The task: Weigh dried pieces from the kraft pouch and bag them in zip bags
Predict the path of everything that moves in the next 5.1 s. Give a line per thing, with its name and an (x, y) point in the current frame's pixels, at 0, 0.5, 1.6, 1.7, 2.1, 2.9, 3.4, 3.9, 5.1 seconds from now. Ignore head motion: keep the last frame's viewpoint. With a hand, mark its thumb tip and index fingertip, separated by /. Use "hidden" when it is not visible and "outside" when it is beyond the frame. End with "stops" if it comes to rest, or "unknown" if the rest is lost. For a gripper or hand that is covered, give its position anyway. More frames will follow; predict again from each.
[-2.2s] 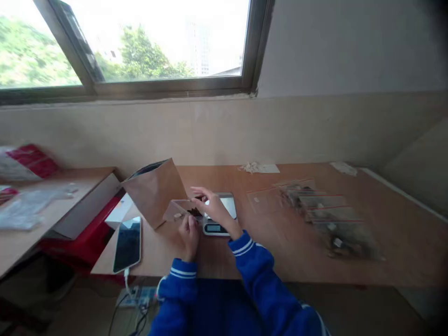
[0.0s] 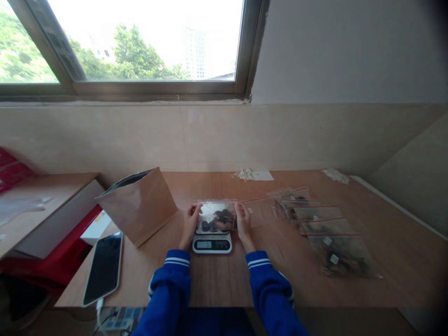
clear zip bag filled with dried pieces: (216, 217) (214, 218) (214, 220) (214, 220) (215, 219) (215, 220) (216, 220) (225, 237) (213, 253)
left hand: (201, 205)/(201, 209) (199, 205)/(200, 208) (199, 206)/(199, 211) (200, 206)/(200, 210) (201, 207)/(201, 209) (204, 206)/(205, 210) (206, 207)/(207, 211) (222, 228)/(224, 228) (199, 241)/(200, 241)
right hand: (236, 204)/(234, 207) (235, 204)/(232, 204) (234, 208)/(231, 211) (234, 209)/(230, 209) (237, 208)/(233, 207) (235, 210)/(233, 209) (237, 211)/(235, 213) (239, 226)/(232, 215) (212, 239)/(215, 242)

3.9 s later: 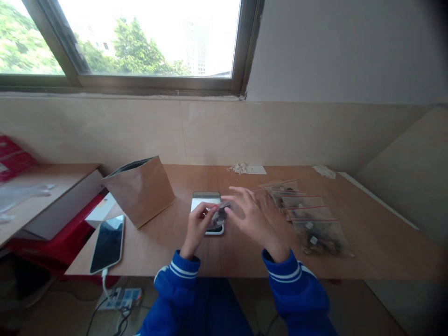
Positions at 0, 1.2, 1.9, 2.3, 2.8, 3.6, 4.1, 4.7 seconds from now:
clear zip bag filled with dried pieces: (218, 217) (206, 229) (198, 234) (201, 231) (197, 232) (204, 238) (305, 209) (290, 215)
left hand: (215, 209)/(217, 209) (194, 217)/(195, 218) (191, 223)/(191, 225) (187, 219)/(188, 220) (178, 219)/(178, 221) (173, 219)/(180, 226) (180, 217)/(188, 225) (124, 180)/(132, 177)
right hand: (229, 206)/(224, 197) (205, 215)/(208, 219) (201, 216)/(197, 223) (202, 217)/(202, 220) (209, 218)/(205, 224) (226, 224)/(219, 227) (337, 225)/(334, 222) (292, 225)/(305, 220)

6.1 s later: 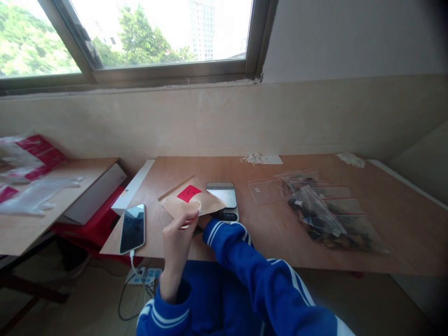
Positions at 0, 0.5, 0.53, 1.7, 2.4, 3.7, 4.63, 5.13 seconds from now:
kraft pouch with red label: (190, 200) (187, 197) (187, 197) (183, 188) (184, 190) (186, 194) (190, 194) (183, 200)
left hand: (198, 216)/(199, 214) (189, 208)/(188, 204) (188, 206)/(187, 203) (172, 194)/(168, 190) (175, 200)/(172, 195) (176, 205)/(173, 200) (189, 208)/(186, 203) (189, 217)/(187, 217)

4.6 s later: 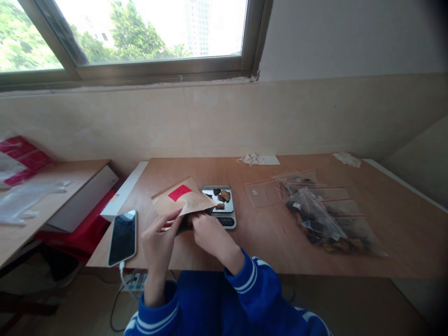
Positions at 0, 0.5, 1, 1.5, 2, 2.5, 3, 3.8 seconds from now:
kraft pouch with red label: (183, 200) (175, 207) (172, 209) (169, 209) (160, 204) (162, 203) (163, 202) (169, 200)
handful of dried brown pieces: hidden hidden hidden (185, 227) (222, 205) (216, 191) (226, 195) (230, 198)
left hand: (182, 216)/(179, 210) (181, 226)/(179, 226) (174, 223)/(169, 220) (170, 224)/(166, 219) (154, 217)/(147, 212) (154, 217)/(148, 213) (158, 216)/(151, 212) (167, 213)/(161, 208)

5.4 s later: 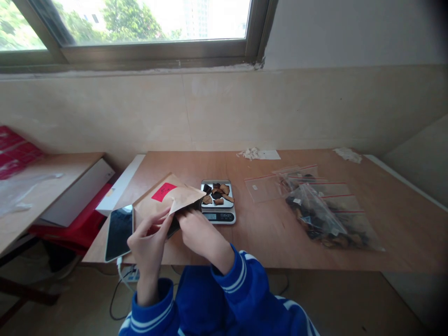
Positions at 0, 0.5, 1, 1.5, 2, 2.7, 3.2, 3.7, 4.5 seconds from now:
small dark dried piece: hidden hidden hidden (192, 214) (225, 198) (227, 202) stops
left hand: (172, 216)/(167, 209) (176, 218)/(173, 215) (173, 215)/(168, 212) (170, 214)/(165, 209) (168, 214)/(162, 209) (170, 215)/(164, 209) (171, 219)/(169, 214) (177, 221)/(175, 215) (178, 220)/(177, 215)

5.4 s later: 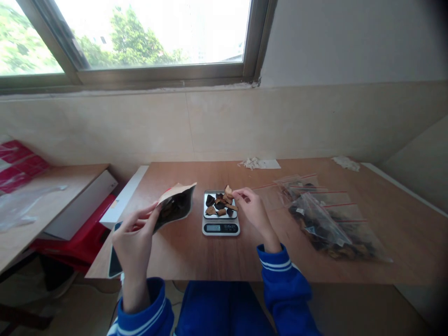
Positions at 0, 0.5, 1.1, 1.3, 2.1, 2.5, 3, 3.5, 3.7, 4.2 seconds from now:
kraft pouch with red label: (170, 205) (151, 196) stops
empty clear zip bag: (268, 197) (268, 197) (268, 197) (267, 197) (272, 195) (233, 224) (221, 251) (218, 236) (212, 211) (190, 222)
tan dried pieces: (229, 192) (216, 194) (220, 196) stops
left hand: (160, 208)/(155, 204) (123, 189)/(126, 187) (125, 216)/(111, 214) (133, 220)/(124, 218) (144, 224)/(144, 221) (216, 232)/(224, 241) (218, 245)/(221, 254) (182, 220)/(184, 222) (183, 220)/(185, 222) (202, 226)/(203, 237)
right hand: (233, 191)/(231, 196) (213, 190)/(214, 193) (265, 202)/(264, 197) (271, 203)/(275, 194) (273, 201)/(273, 203) (247, 236)/(242, 234) (233, 236)/(226, 232) (229, 215)/(227, 216) (240, 209)/(237, 206) (207, 236)/(196, 225)

